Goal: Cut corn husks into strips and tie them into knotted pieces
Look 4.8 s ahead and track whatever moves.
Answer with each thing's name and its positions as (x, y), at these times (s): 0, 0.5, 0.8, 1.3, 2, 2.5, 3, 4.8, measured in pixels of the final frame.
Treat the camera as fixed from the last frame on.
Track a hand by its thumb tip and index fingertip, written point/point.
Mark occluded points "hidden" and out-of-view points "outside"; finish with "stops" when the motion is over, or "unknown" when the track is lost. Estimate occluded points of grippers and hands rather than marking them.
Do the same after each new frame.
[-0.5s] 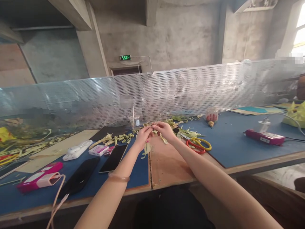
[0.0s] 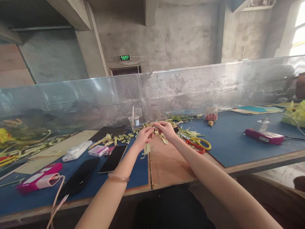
right hand: (155, 124)/(156, 128) (158, 121)/(162, 129) (165, 118)/(163, 123) (156, 129)/(155, 129) (156, 127)/(155, 129) (156, 127)/(156, 128) (158, 126)/(157, 127) (153, 130)/(155, 134)

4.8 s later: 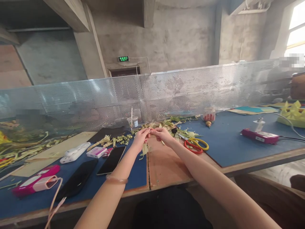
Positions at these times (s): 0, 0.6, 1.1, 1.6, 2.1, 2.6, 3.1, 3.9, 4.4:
right hand: (152, 131)/(154, 135) (152, 133)/(157, 135) (152, 130)/(151, 128) stops

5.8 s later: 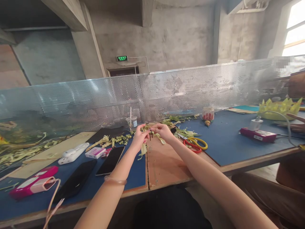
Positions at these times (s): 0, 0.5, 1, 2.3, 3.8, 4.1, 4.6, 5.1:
left hand: (151, 129)/(145, 125) (151, 129)/(148, 130) stops

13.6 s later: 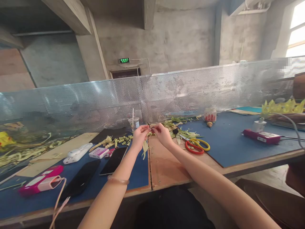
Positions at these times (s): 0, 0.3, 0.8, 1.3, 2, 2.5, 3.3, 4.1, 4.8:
right hand: (154, 129)/(155, 131) (154, 129)/(154, 130) (155, 129)/(152, 129) (155, 130)/(152, 129) (155, 131)/(152, 132) (154, 131)/(150, 127) (155, 130)/(151, 129) stops

